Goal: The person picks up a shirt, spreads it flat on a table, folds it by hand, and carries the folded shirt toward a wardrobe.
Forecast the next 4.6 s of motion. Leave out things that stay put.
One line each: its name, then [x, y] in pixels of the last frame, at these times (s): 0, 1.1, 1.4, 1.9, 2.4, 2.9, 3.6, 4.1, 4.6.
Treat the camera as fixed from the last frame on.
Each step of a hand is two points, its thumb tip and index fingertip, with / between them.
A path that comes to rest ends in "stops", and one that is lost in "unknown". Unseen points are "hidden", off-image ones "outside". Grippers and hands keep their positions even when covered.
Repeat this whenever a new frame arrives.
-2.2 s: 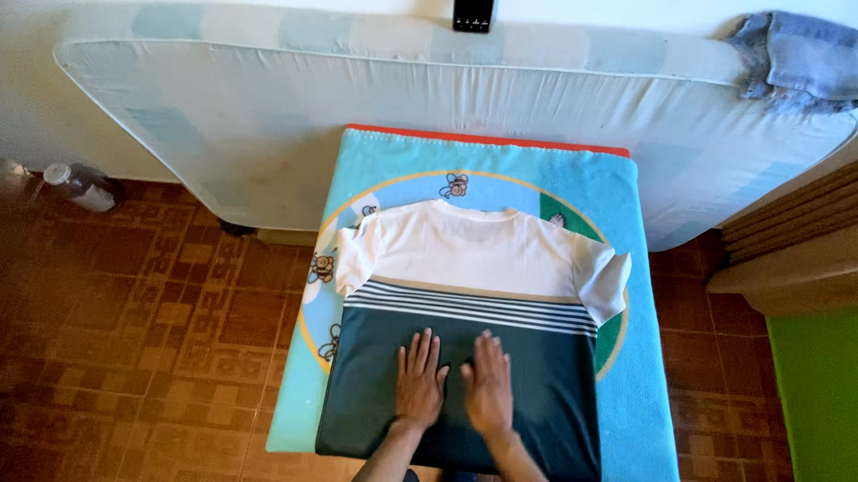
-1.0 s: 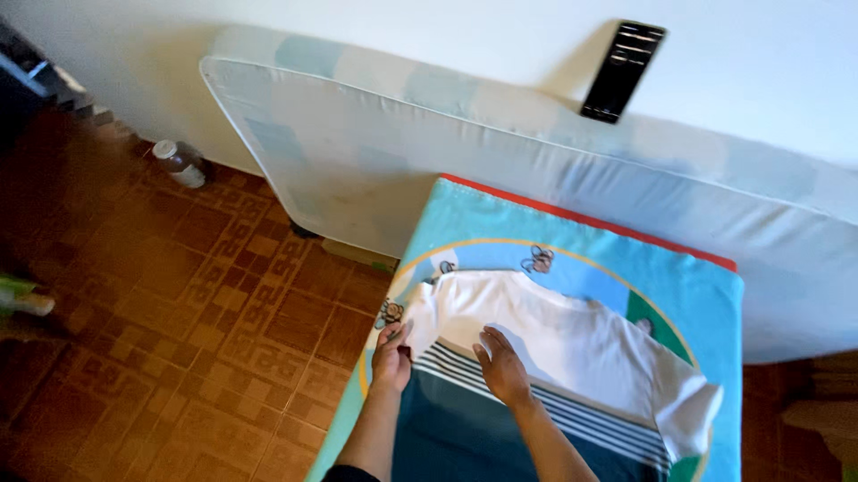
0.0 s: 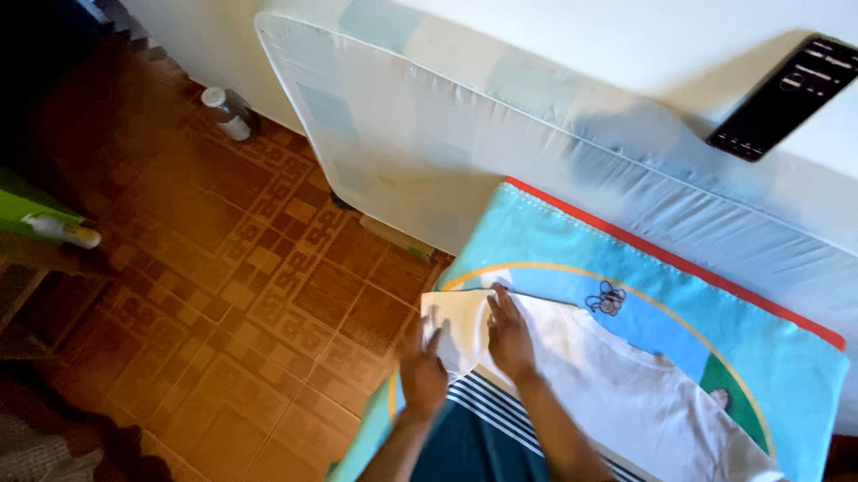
white and dark green striped T-shirt: [583, 453] [568, 478] outside [553, 475] [568, 479] outside outside outside [574, 476]
left hand: [433, 356]/[442, 325] [559, 416]/[555, 384] [631, 466]/[634, 434] [640, 476]/[651, 446] outside/[705, 473] outside outside outside [727, 470]/[726, 456]
right hand: [492, 322]/[492, 298] outside outside outside outside outside outside outside outside

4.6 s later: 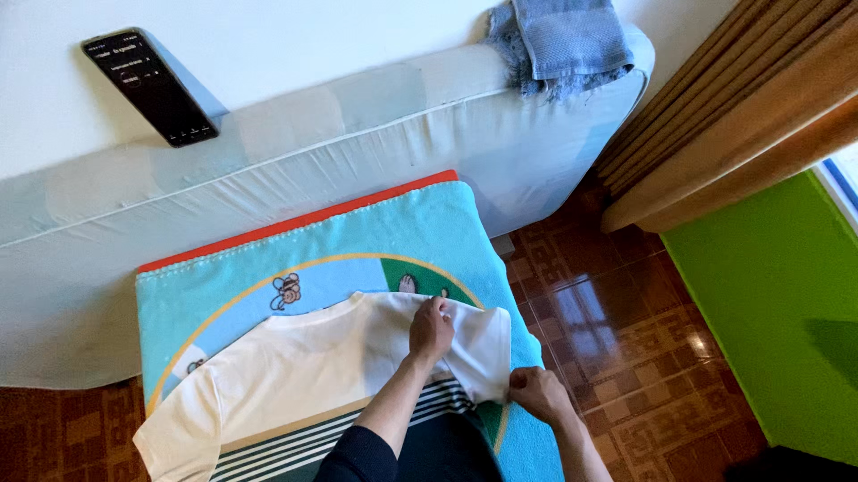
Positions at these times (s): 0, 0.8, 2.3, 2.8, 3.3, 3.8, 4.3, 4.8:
white and dark green striped T-shirt: [346, 431] [346, 425] [324, 443] [336, 434] [338, 448] stops
left hand: [447, 316]/[443, 306] [426, 307]/[432, 288] outside/[211, 474] outside outside outside outside outside
right hand: [507, 387]/[513, 383] [511, 325]/[511, 304] [412, 421]/[423, 383] outside outside outside outside/[620, 463] [573, 373]/[561, 360]

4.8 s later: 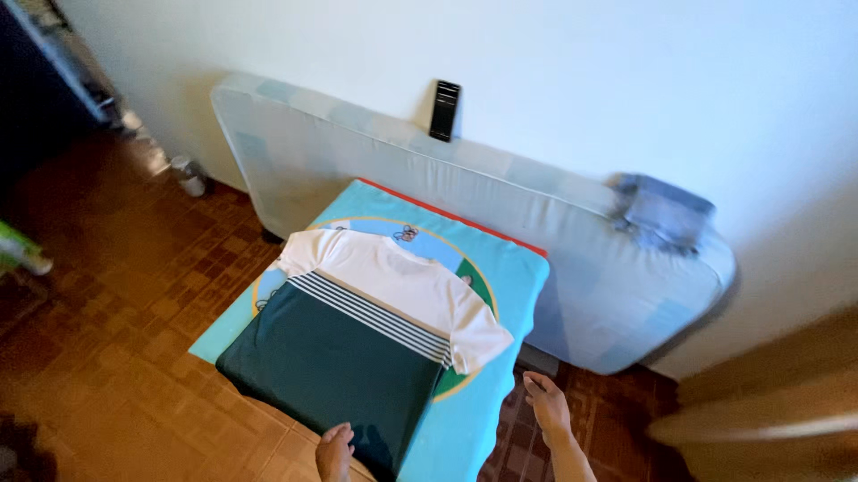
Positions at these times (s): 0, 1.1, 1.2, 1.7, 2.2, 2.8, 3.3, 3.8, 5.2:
white and dark green striped T-shirt: [362, 332] [375, 308] [375, 307] [366, 301] [362, 292] [348, 288] [359, 298] [360, 308] [360, 292]
left hand: [352, 412]/[354, 410] [377, 458]/[382, 461] [375, 455]/[376, 460] [351, 453]/[337, 463] [339, 443]/[316, 462] [296, 424]/[279, 442] [357, 330]/[346, 329] [387, 284]/[381, 275] [389, 334]/[376, 329]
right hand: [527, 374]/[525, 372] [502, 321]/[495, 320] [504, 320]/[494, 318] [488, 298]/[480, 295] [460, 252]/[449, 246] [412, 229]/[406, 229] [446, 231]/[442, 230] [417, 244]/[414, 246] [447, 240]/[443, 232]

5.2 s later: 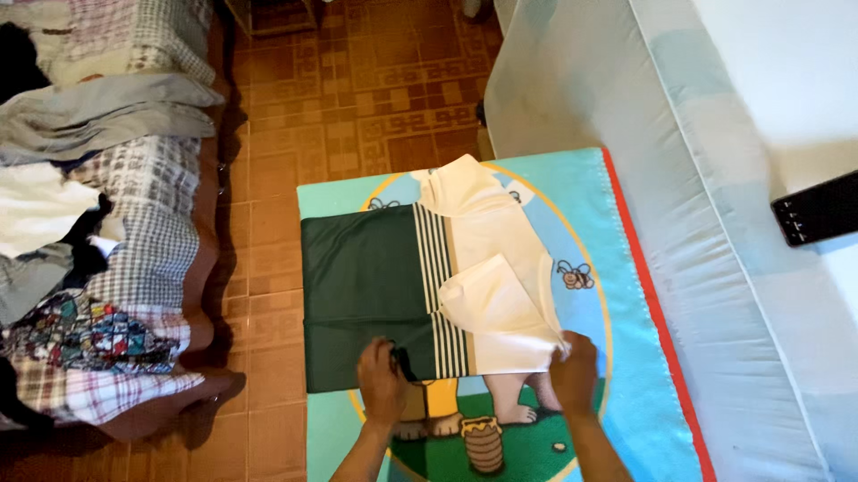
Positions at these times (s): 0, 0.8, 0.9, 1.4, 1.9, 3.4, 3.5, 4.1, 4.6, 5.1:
white and dark green striped T-shirt: [421, 295] [427, 282] [426, 281] [418, 287] [426, 289] [403, 288] [401, 287] [393, 287] [380, 286] [392, 286]
left hand: [394, 361]/[391, 344] [292, 371]/[303, 368] [292, 363]/[298, 361] [294, 329]/[288, 301] [281, 318]/[270, 335] [249, 355]/[253, 360] [254, 351]/[256, 344] [285, 321]/[288, 312] [268, 312]/[269, 300] [273, 345]/[281, 340]
right hand: [558, 349]/[566, 337] [446, 330]/[460, 309] [436, 333]/[448, 312] [402, 321]/[409, 303] [404, 318]/[410, 299] [392, 315]/[393, 304] [386, 317]/[387, 306] [384, 315]/[384, 310] [385, 312]/[389, 301] [386, 347]/[395, 325]

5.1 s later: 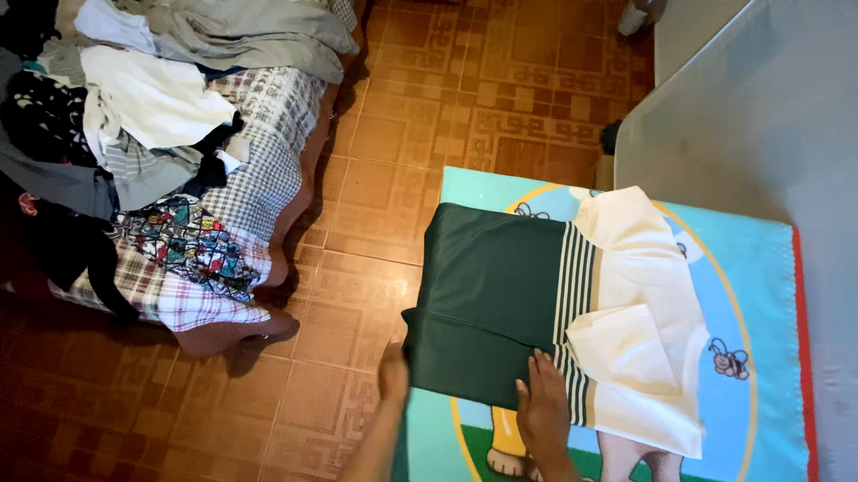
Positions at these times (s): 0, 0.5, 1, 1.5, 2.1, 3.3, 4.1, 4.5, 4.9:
left hand: [402, 342]/[402, 338] [379, 342]/[375, 330] [448, 350]/[444, 331] [522, 376]/[514, 341] [365, 386]/[369, 398] [170, 328]/[225, 308] [188, 93]/[237, 93] outside outside
right hand: [522, 380]/[534, 359] [546, 391]/[569, 362] [592, 403]/[628, 378] [622, 404]/[651, 377] [725, 423]/[726, 412] [563, 480]/[535, 412] [536, 203]/[516, 180] [583, 121]/[566, 112] [642, 134]/[638, 130]

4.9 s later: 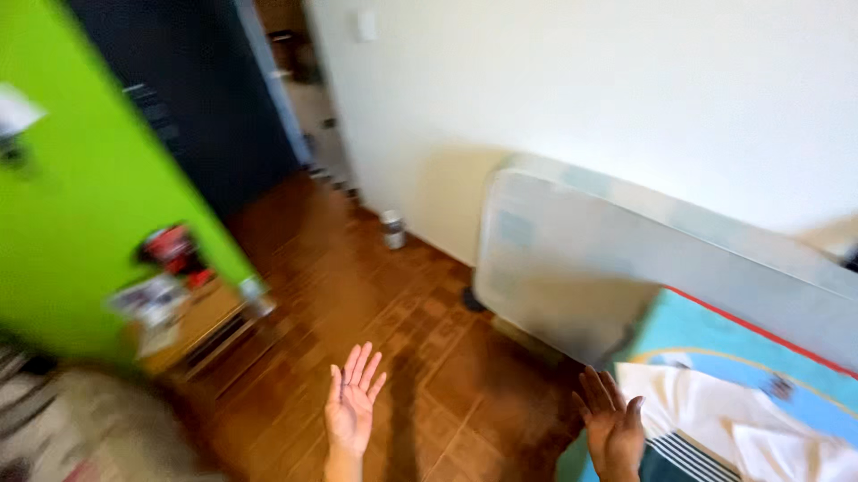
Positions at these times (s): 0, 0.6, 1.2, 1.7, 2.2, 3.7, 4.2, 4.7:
white and dark green striped T-shirt: [711, 455] [711, 455] [711, 455] [711, 455] outside outside outside outside
left hand: [330, 366]/[359, 344] [525, 272]/[548, 279] [665, 346]/[675, 370] [648, 381]/[646, 388] [608, 404]/[610, 408] [769, 454]/[766, 452] [720, 427]/[721, 429] [710, 401]/[715, 407]
right hand: [644, 397]/[602, 372] outside/[725, 464] outside outside outside outside outside outside

